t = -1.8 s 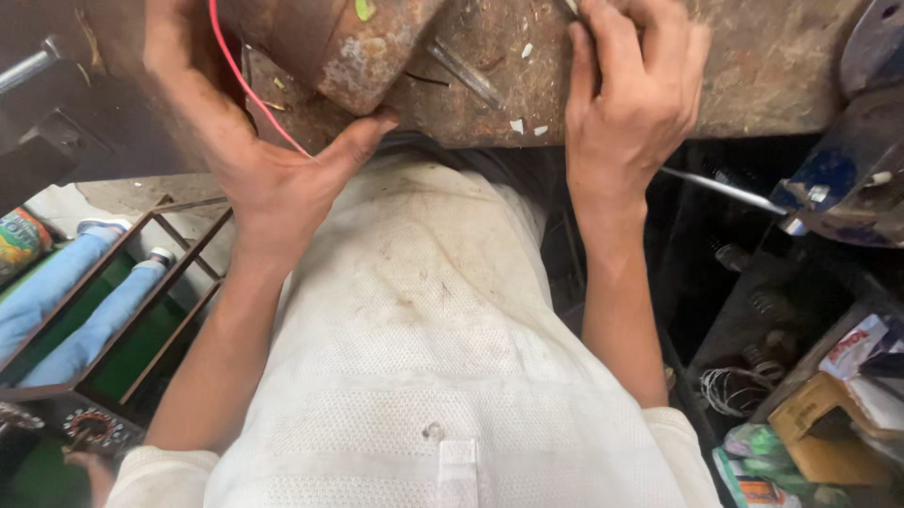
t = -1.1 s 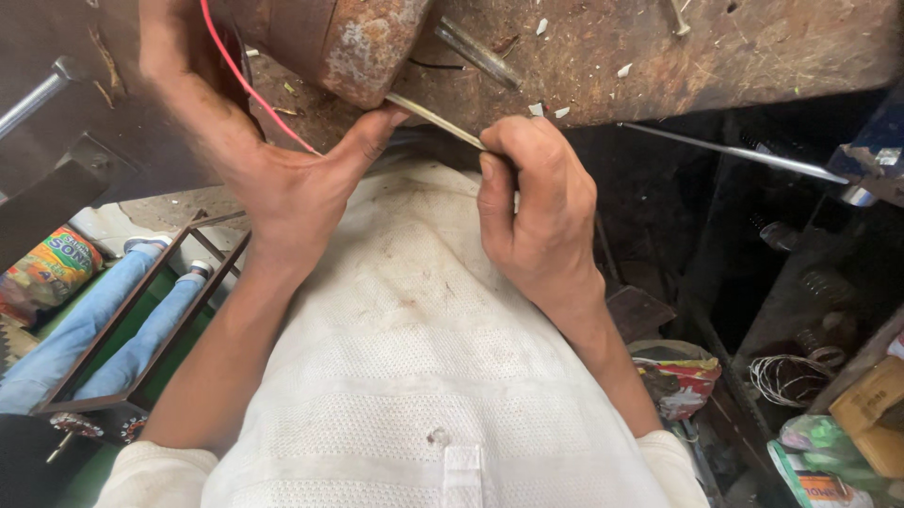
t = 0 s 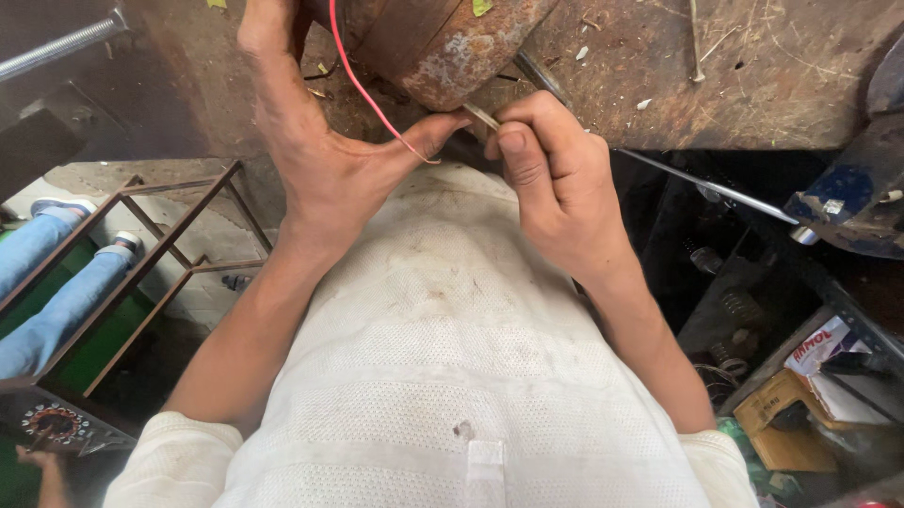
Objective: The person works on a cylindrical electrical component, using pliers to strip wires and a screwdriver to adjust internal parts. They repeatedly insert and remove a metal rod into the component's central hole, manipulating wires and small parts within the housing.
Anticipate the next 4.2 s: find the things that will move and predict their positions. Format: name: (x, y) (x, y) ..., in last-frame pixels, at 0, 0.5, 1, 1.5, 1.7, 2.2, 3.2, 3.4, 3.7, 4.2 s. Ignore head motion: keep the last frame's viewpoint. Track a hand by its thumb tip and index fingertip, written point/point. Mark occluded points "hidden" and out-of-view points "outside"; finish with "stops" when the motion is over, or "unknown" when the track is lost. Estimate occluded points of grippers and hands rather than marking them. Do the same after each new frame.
rusty cylindrical motor with red wire: (424, 35) (426, 31) (422, 14) (424, 10) (433, 14) outside outside outside outside outside
long thin metal bolt: (482, 116) (475, 117) (470, 107) (468, 117) (479, 118) (508, 145) hidden hidden hidden hidden
left hand: (450, 127)/(301, 3) (447, 131)/(290, 5) (442, 129)/outside (441, 126)/outside (441, 127)/outside (427, 124)/outside (345, 41)/outside (354, 10)/outside outside outside
right hand: (501, 131)/(498, 145) (487, 130)/(491, 128) (484, 124)/(490, 130) (487, 124)/(486, 137) (506, 139)/(499, 154) (535, 179)/(521, 166) unknown

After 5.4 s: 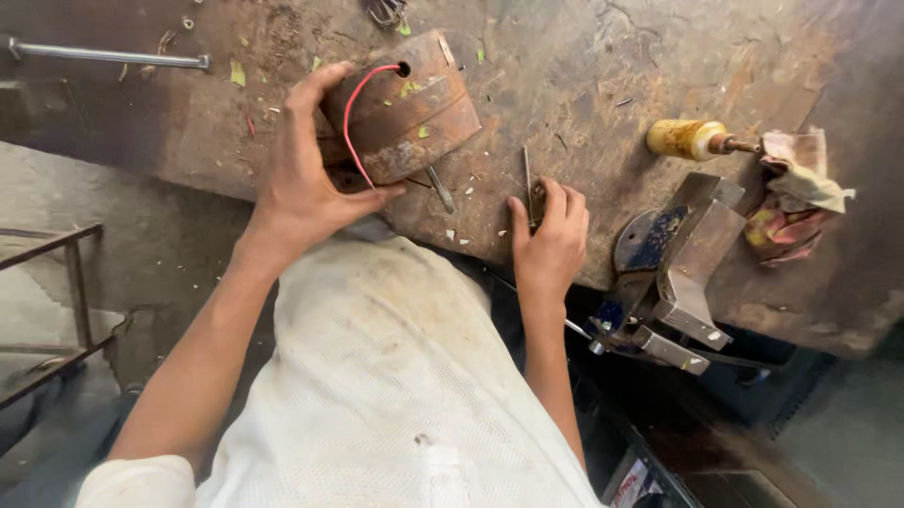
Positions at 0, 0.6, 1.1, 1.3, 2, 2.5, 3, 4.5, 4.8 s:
rusty cylindrical motor with red wire: (403, 110) (403, 133) (411, 130) (410, 124) (414, 125) (410, 114) (416, 128) (400, 70) (412, 83)
long thin metal bolt: (528, 186) (427, 199) (431, 197) (427, 192) (420, 173) (421, 171) (424, 172) hidden hidden
left hand: (404, 190)/(339, 70) (403, 181)/(348, 99) (408, 183)/(346, 89) (408, 178)/(345, 88) (409, 179)/(348, 88) (410, 178)/(342, 78) (410, 184)/(348, 91) (384, 182)/(295, 41) (317, 195)/(318, 95)
right hand: (526, 201)/(547, 188) (442, 234)/(439, 207) (444, 234)/(444, 205) (439, 229)/(443, 199) (420, 183)/(431, 171) (425, 176)/(431, 175) (428, 178)/(434, 186) (407, 169)/(439, 150) (357, 168)/(468, 150)

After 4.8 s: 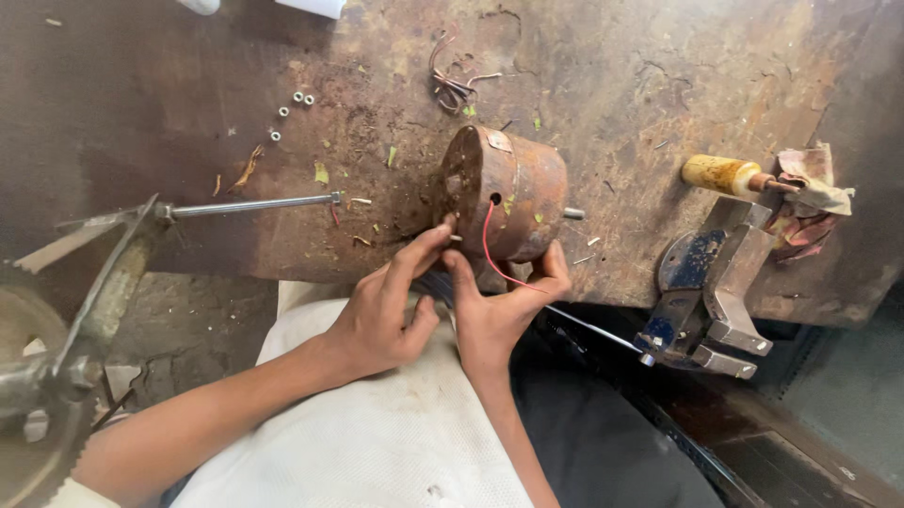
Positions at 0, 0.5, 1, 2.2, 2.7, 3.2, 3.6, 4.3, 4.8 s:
rusty cylindrical motor with red wire: (504, 195) (507, 191) (497, 192) (511, 229) (504, 218) (517, 201) (545, 196) (538, 209) (558, 203)
long thin metal bolt: hidden hidden hidden hidden hidden hidden hidden (560, 252) (585, 252)
long thin metal bolt: hidden hidden hidden (561, 169) (549, 135) (538, 105) stops
left hand: (427, 296)/(437, 221) (403, 177)/(420, 113) (425, 179)/(446, 142) (478, 263)/(543, 164) (583, 116)/(565, 125) unknown
right hand: (447, 260)/(548, 244) (463, 247)/(559, 234) (478, 261)/(561, 212) (500, 279)/(563, 211) (508, 278)/(569, 210) (498, 274)/(585, 211) (523, 286)/(567, 243) (563, 254)/(574, 237) (589, 265)/(594, 241)

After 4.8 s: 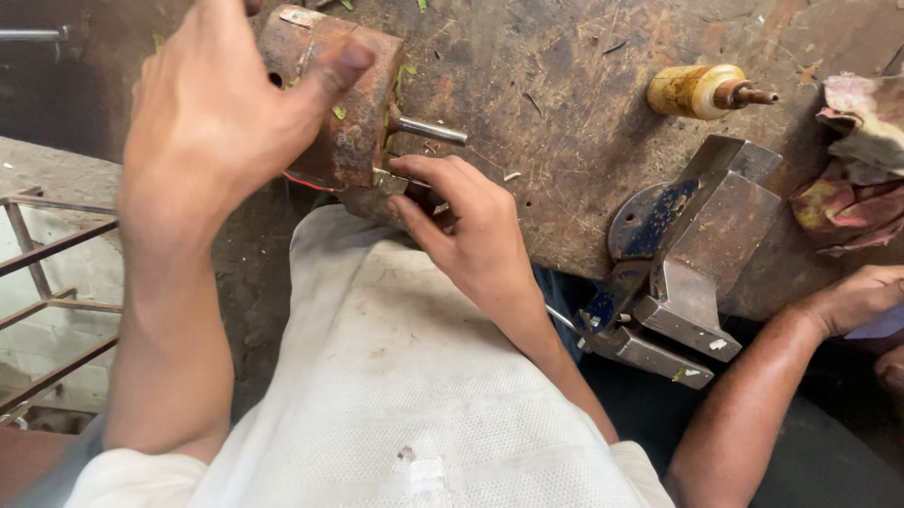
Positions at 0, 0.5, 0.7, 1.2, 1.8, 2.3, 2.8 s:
rusty cylindrical motor with red wire: (336, 102) (340, 84) (340, 79) (332, 70) (326, 64) (297, 70) (293, 86)
long thin metal bolt: (401, 179) (451, 64) (430, 68) (405, 56) (399, 51) (402, 66) hidden
left hand: (353, 83)/(251, 1) (382, 113)/outside (384, 115)/outside (384, 108)/(288, 1) (381, 112)/outside (368, 124)/outside (263, 79)/outside
right hand: (411, 199)/(413, 164) (493, 96)/(494, 67) (472, 93)/(472, 64) (430, 71)/(427, 45) (414, 55)/(409, 44) (421, 70)/(425, 47) (362, 86)/(397, 48)

